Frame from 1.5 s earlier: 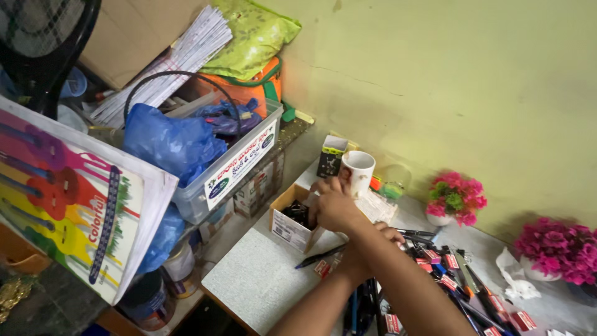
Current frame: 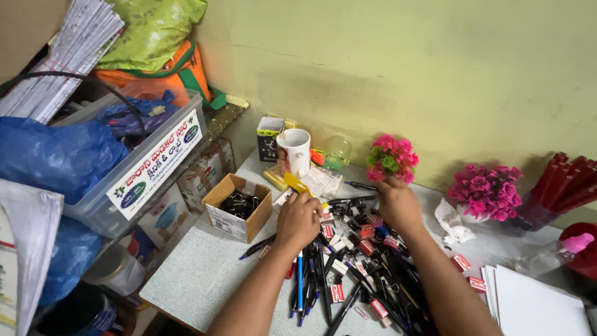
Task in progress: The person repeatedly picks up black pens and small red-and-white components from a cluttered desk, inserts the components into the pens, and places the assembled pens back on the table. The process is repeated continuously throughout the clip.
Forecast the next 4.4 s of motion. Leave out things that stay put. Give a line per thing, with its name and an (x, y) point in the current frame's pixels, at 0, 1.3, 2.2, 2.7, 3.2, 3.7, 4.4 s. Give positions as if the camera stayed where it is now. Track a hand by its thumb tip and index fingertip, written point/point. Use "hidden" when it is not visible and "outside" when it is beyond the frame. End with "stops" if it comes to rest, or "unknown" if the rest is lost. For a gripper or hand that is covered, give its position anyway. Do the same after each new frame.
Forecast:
black binder clip: hidden hidden (357, 224) (349, 225) (352, 221) (233, 193) hidden
left hand: (314, 215)/(317, 215) (330, 218)/(337, 218) (350, 230)/(347, 213) (353, 227)/(356, 209) (351, 223)/(349, 216) (234, 192)/(231, 187) (263, 192)/(244, 174)
right hand: (379, 195)/(373, 187) (369, 238)/(364, 227) (366, 216)/(374, 211) (354, 226)/(355, 218) (360, 220)/(354, 215) (360, 215)/(354, 207) (353, 229)/(345, 220)

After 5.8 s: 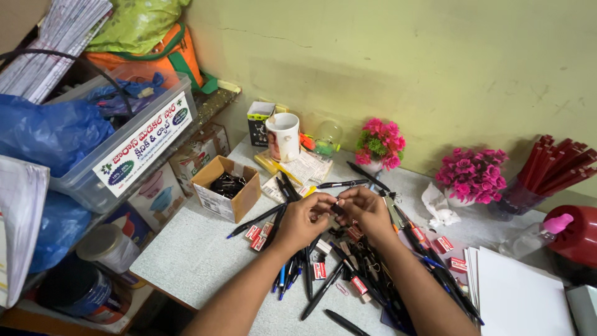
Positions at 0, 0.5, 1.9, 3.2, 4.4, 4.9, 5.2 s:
black binder clip: (337, 207) (332, 205) (265, 171) hidden hidden hidden hidden
left hand: (328, 215)/(333, 200) (326, 213)/(331, 189) (258, 185)/(264, 169) (263, 168)/(262, 162) (334, 212)/(336, 198) (331, 213)/(332, 193) (330, 209)/(331, 186)
right hand: (343, 204)/(343, 198) (333, 214)/(332, 201) (335, 212)/(335, 193) (337, 206)/(334, 197) (346, 202)/(345, 200) (347, 199)/(346, 194) (337, 209)/(337, 198)

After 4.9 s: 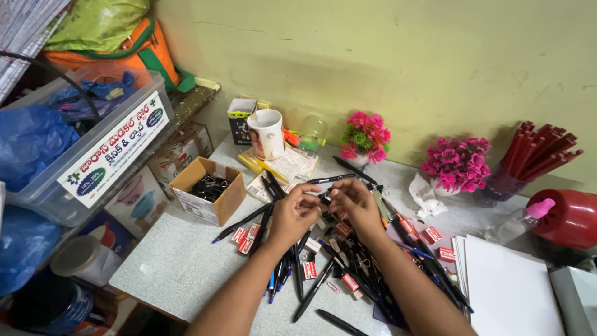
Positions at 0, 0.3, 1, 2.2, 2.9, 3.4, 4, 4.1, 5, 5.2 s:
small open cardboard box: (208, 191) (208, 191) (208, 191) (218, 195) (208, 190) (221, 191) (216, 191) stops
left hand: (318, 210)/(318, 190) (317, 207)/(316, 183) (320, 207)/(318, 188) (207, 187)/(213, 189) (195, 182)/(193, 166) (211, 172)/(214, 173) (208, 177)/(223, 171) (213, 176)/(218, 178) (221, 180)/(224, 178) (218, 176)/(221, 174)
right hand: (333, 196)/(332, 190) (325, 206)/(324, 195) (327, 203)/(322, 195) (326, 208)/(324, 188) (324, 210)/(320, 191) (324, 214)/(320, 198) stops

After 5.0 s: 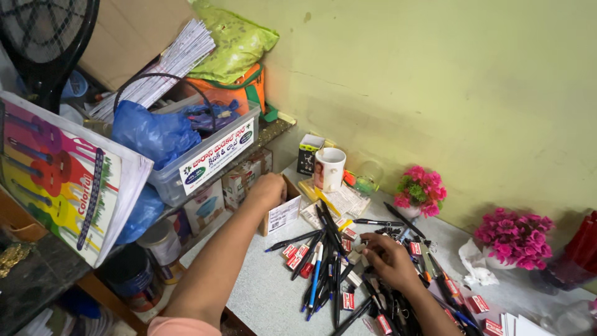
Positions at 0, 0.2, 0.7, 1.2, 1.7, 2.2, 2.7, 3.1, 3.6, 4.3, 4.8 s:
left hand: (280, 200)/(282, 199) (278, 196)/(281, 194) (282, 174)/(285, 173) (361, 258)/(361, 251) (357, 233)/(356, 230) (375, 249)/(378, 232) (378, 249)/(368, 238) (373, 242)/(362, 244) (355, 234)/(365, 239) (367, 247)/(365, 243) (366, 235)/(364, 229)
right hand: (366, 252)/(363, 238) (365, 253)/(362, 237) (369, 248)/(366, 235) (374, 267)/(369, 259) (362, 296)/(350, 286) (381, 242)/(380, 240) (378, 236)/(375, 238) (376, 236)/(375, 235) (375, 244)/(374, 232) (370, 244)/(371, 233) (373, 240)/(375, 222)

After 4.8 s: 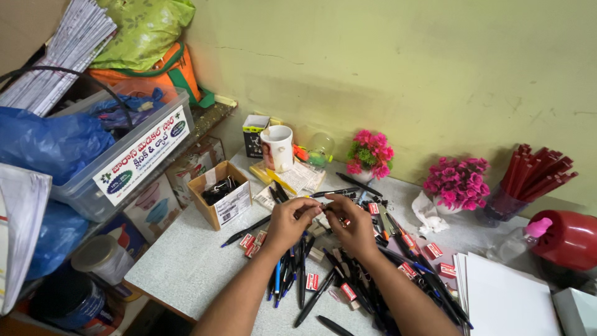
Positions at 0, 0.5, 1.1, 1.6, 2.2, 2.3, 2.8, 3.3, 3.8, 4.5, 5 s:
left hand: (320, 211)/(318, 206) (319, 213)/(316, 208) (226, 179)/(214, 177) (231, 174)/(219, 165) (336, 217)/(337, 213) (351, 238)/(354, 233) (332, 237)/(336, 233) (329, 227)/(337, 224) (356, 251)/(356, 230) (350, 237)/(354, 224) (351, 239)/(352, 224)
right hand: (328, 215)/(327, 197) (324, 218)/(327, 206) (330, 217)/(329, 198) (331, 221)/(325, 201) (366, 194)/(363, 182) (377, 190)/(372, 180) (371, 193)/(361, 181) (361, 254)/(357, 251) (360, 235)/(361, 232) (359, 235)/(364, 220) (355, 243)/(357, 227)

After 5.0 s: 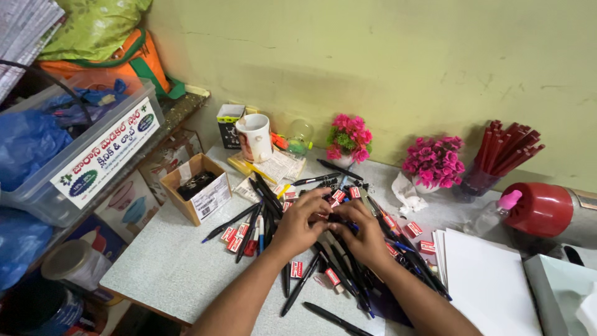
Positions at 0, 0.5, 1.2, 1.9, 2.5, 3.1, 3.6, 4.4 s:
black binder clip: (331, 217) (332, 216) (195, 176) hidden hidden hidden hidden hidden
left hand: (329, 223)/(330, 209) (330, 222)/(328, 211) (192, 176)/(188, 175) (202, 184)/(205, 183) (299, 203)/(308, 203) (311, 204)/(304, 205) (308, 199)/(305, 199) (322, 210)/(319, 204)
right hand: (334, 227)/(334, 212) (337, 223)/(341, 214) (335, 227)/(336, 205) (332, 226)/(332, 205) (361, 284)/(346, 260) (374, 236)/(357, 216) (323, 201)/(315, 191) (324, 197)/(319, 188)

